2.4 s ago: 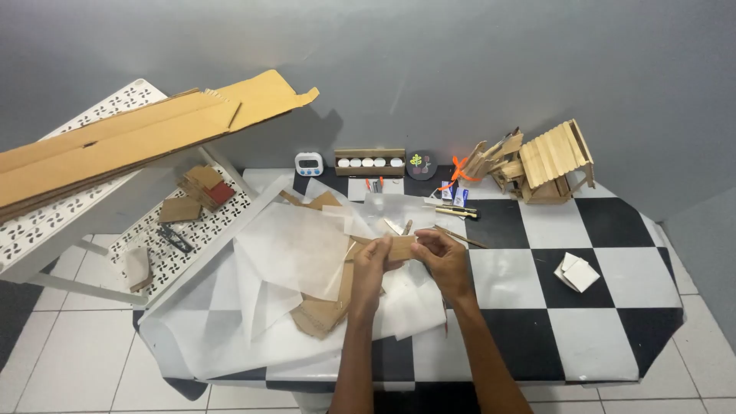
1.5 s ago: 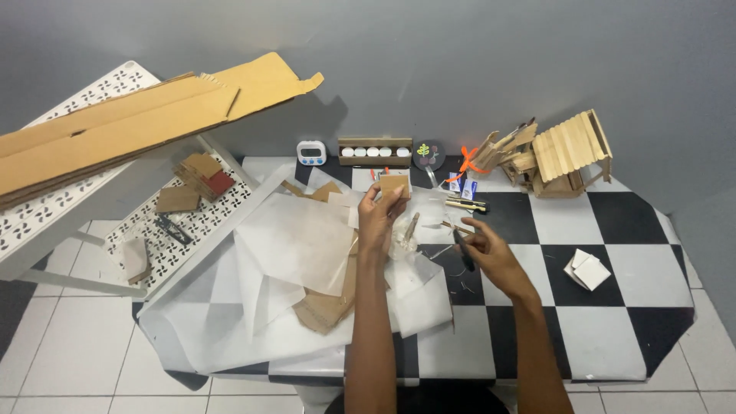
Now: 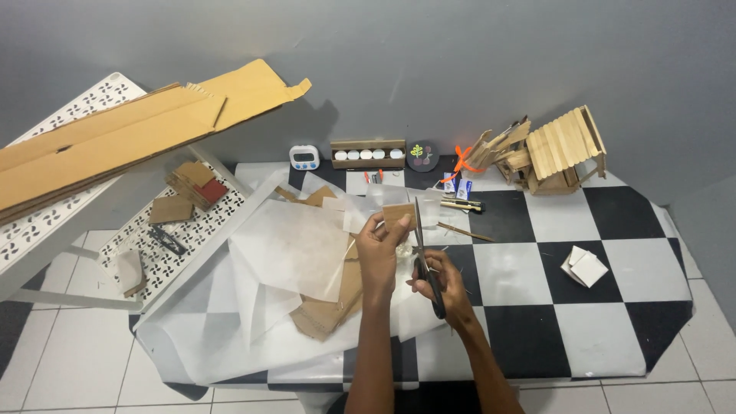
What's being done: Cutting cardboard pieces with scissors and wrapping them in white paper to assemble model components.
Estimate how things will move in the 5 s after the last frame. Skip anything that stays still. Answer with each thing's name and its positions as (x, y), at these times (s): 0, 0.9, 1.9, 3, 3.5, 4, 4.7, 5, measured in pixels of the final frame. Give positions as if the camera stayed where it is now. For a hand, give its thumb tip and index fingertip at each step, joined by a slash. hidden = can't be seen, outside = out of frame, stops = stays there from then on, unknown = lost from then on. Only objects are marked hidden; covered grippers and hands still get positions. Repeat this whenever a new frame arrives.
right hand: (414, 283)/(416, 257) (420, 276)/(421, 254) (413, 266)/(413, 252) (414, 277)/(408, 252) (414, 272)/(411, 249) stops

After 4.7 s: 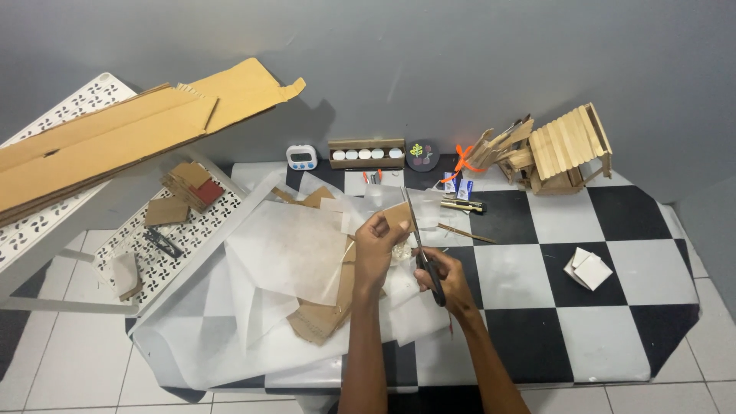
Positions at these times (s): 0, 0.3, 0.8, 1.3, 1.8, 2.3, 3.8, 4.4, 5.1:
small cardboard square with one white side: (398, 216) (399, 219) (393, 213) (391, 213) (390, 212) (392, 213) (403, 221) (390, 225) (353, 230)
black-handled scissors: (421, 251) (420, 253) (442, 253) (419, 270) (415, 271) (420, 270) (421, 264) (475, 241) (475, 266)
notched white paper sheet: (421, 205) (421, 205) (421, 205) (421, 205) (421, 205) (421, 205) (421, 205) (421, 205) (401, 214)
left hand: (409, 223)/(401, 209) (412, 225)/(405, 213) (403, 215)/(399, 205) (402, 218)/(396, 206) (404, 216)/(397, 206) (407, 218)/(401, 210) (416, 226)/(409, 212) (393, 223)/(394, 222) (362, 231)/(356, 220)
right hand: (413, 272)/(411, 252) (413, 275)/(414, 255) (432, 261)/(431, 243) (414, 285)/(408, 259) (409, 281)/(406, 259) (410, 283)/(409, 262) (413, 278)/(414, 262) (482, 255)/(493, 236) (445, 217)/(457, 195)

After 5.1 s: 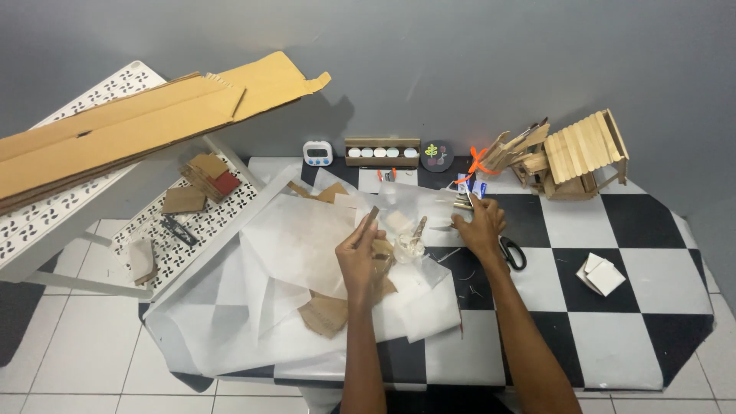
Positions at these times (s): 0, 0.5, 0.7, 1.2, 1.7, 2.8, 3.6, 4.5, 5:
small cardboard square with one white side: (368, 224) (351, 214) (345, 178) (394, 173) hidden (419, 217) hidden hidden hidden
notched white paper sheet: (423, 205) (425, 192) (428, 192) (493, 197) (469, 189) (448, 215) (441, 225) (491, 211) (499, 220)
left hand: (378, 225)/(372, 215) (342, 232)/(339, 210) (332, 186)/(335, 172) (380, 178)/(384, 164) (406, 219)/(379, 190) (414, 214)/(408, 208) (429, 211)/(416, 202) (438, 225)/(433, 226) (406, 223)/(398, 215)
right hand: (457, 219)/(470, 197) (471, 178)/(470, 176) (502, 156)/(500, 156) (539, 126)/(549, 121) (545, 136)/(552, 128) (483, 245)/(455, 247) (453, 221)/(477, 215) (477, 208)/(507, 189) (494, 219)/(509, 202)

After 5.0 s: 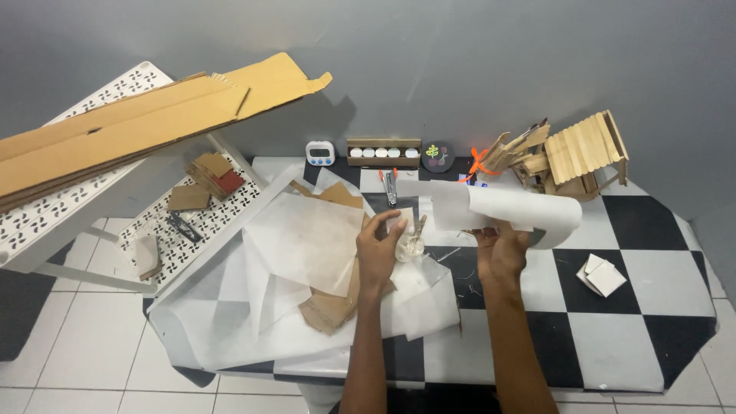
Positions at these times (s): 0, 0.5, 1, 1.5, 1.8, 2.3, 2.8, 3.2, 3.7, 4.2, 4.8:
notched white paper sheet: (489, 208) (469, 212) (464, 209) (475, 201) (477, 202) (483, 208) (486, 206) (487, 203) (488, 200) (483, 198) (482, 195)
left hand: (405, 221)/(398, 213) (408, 227)/(408, 223) (425, 224)/(415, 220) (428, 222)/(409, 214) (432, 224)/(413, 214) (434, 226)/(428, 218) (421, 217)/(429, 214) (432, 225)/(429, 211) (433, 221)/(433, 209) (436, 225)/(432, 209) (437, 219)/(429, 203)
right hand: (493, 217)/(508, 201) (469, 214)/(493, 208) (458, 215)/(463, 212) (442, 226)/(452, 216) (444, 224)/(458, 212) (451, 224)/(467, 208) (446, 227)/(460, 210) (443, 223)/(459, 208) (447, 222)/(462, 206) (449, 223)/(465, 204) (462, 221)/(475, 207)

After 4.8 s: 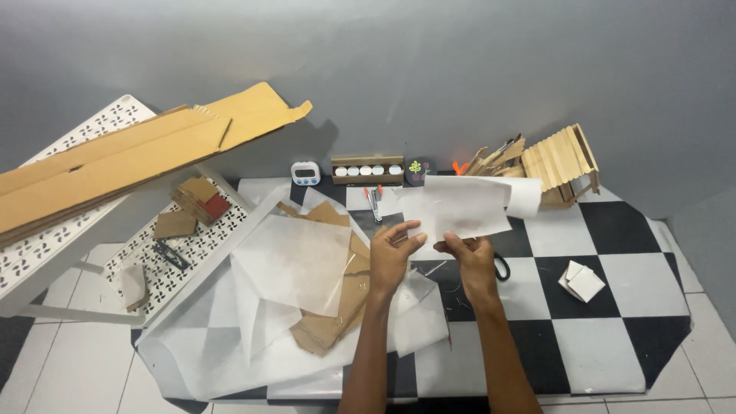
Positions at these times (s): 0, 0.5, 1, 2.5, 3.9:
black-handled scissors: (501, 267) (472, 241) (468, 260) (437, 265) (434, 268)
notched white paper sheet: (462, 209) (397, 199) (397, 163) (410, 206) (413, 211)
left hand: (420, 235)/(412, 219) (403, 222)/(395, 207) (405, 187)/(400, 174) (419, 230)/(409, 214) (417, 234)/(407, 214)
right hand: (445, 234)/(457, 219) (477, 270)/(486, 252) (459, 302)/(457, 271) (422, 286)/(425, 267) (417, 277)/(426, 262)

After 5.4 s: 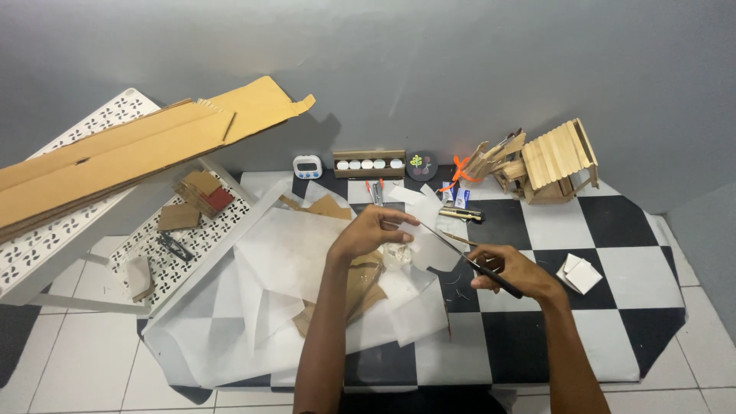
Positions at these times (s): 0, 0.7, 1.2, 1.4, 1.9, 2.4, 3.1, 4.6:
small cardboard square with one white side: hidden hidden hidden hidden hidden hidden (393, 295) (410, 186)
notched white paper sheet: (428, 228) (433, 225) (432, 221) (430, 223) (437, 228) (450, 223) stops
small white paper cutout: hidden hidden hidden hidden hidden (409, 244) (415, 274) (430, 221)
clear glue cup with stick: (398, 256) (398, 256) (398, 256) (398, 256) (398, 256) (398, 256) (398, 256) (410, 215)
left hand: (410, 241)/(420, 220) (414, 240)/(424, 221) (414, 245)/(425, 225) (414, 245)/(425, 225) (417, 250)/(428, 230) (408, 251)/(402, 236) (408, 293)/(402, 280) (403, 198)/(403, 182)
right hand: (468, 287)/(467, 269) (471, 287)/(468, 268) (462, 284)/(459, 264) (461, 285)/(458, 265) (452, 281)/(451, 262) (468, 263)/(464, 245) (415, 272)/(413, 269) (418, 226)/(435, 204)

